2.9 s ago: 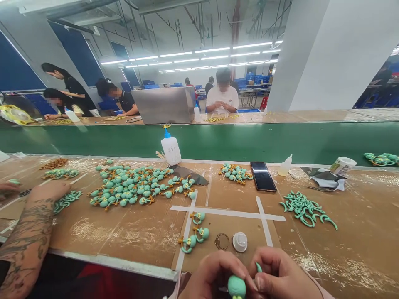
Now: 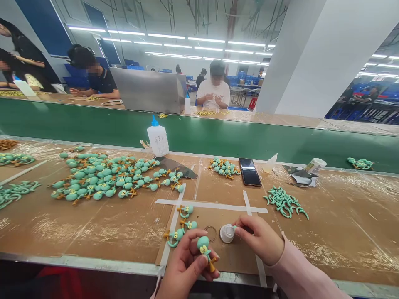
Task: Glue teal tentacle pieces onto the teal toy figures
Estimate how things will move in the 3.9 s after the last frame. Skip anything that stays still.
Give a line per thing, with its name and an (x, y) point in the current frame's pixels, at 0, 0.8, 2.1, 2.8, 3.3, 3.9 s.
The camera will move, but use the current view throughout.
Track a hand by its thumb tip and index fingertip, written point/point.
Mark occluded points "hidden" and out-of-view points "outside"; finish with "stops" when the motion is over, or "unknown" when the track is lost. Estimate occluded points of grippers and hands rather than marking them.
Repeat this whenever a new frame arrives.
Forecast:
teal toy figure with orange legs: (205, 250) (212, 245) (215, 242) (215, 250) (219, 256) (223, 263)
curved teal tentacle piece: (235, 228) (227, 240) (219, 248) (222, 263) (224, 273) (228, 277)
left hand: (206, 253)/(205, 237) (220, 256)/(213, 232) (223, 250)/(223, 234) (215, 268)/(220, 243) (218, 280)/(224, 251) (220, 282)/(226, 256)
right hand: (235, 229)/(239, 237) (230, 241)/(226, 252) (230, 258)/(220, 256) (225, 278)/(218, 245) (235, 291)/(230, 258) (238, 292)/(232, 261)

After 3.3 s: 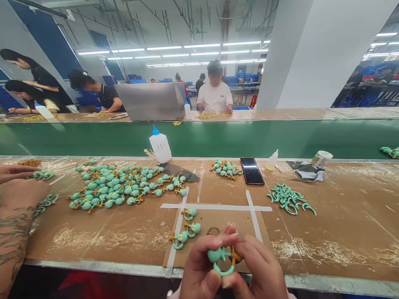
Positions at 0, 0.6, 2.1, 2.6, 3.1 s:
teal toy figure with orange legs: (219, 255) (223, 261) hidden (161, 218) (184, 220)
curved teal tentacle piece: (224, 272) (229, 276) hidden hidden (181, 226)

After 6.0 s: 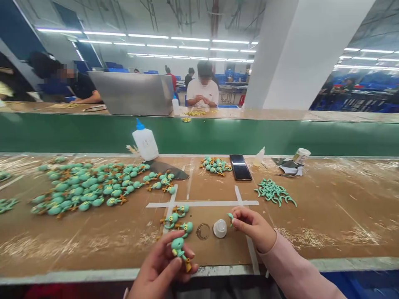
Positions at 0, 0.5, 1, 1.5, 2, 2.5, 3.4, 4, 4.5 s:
teal toy figure with orange legs: (180, 250) (196, 263) (196, 261) (196, 260) (197, 260) (197, 259) (196, 258) (200, 254) (204, 250)
curved teal tentacle piece: (231, 218) (225, 215) (225, 216) (224, 216) (229, 224) (228, 226) (228, 226) (227, 237) (219, 243)
left hand: (185, 255)/(182, 236) (199, 269)/(197, 246) (201, 267)/(198, 246) (201, 265)/(198, 246) (202, 265)/(201, 243) (202, 264)/(201, 243) (201, 263)/(200, 244) (207, 264)/(201, 237) (215, 262)/(204, 236)
right hand: (232, 222)/(236, 225) (223, 219)/(229, 224) (222, 220)/(228, 225) (222, 220)/(227, 225) (228, 227)/(234, 232) (228, 229)/(235, 234) (229, 228)/(233, 234) (231, 238)/(222, 237) (225, 247)/(217, 252)

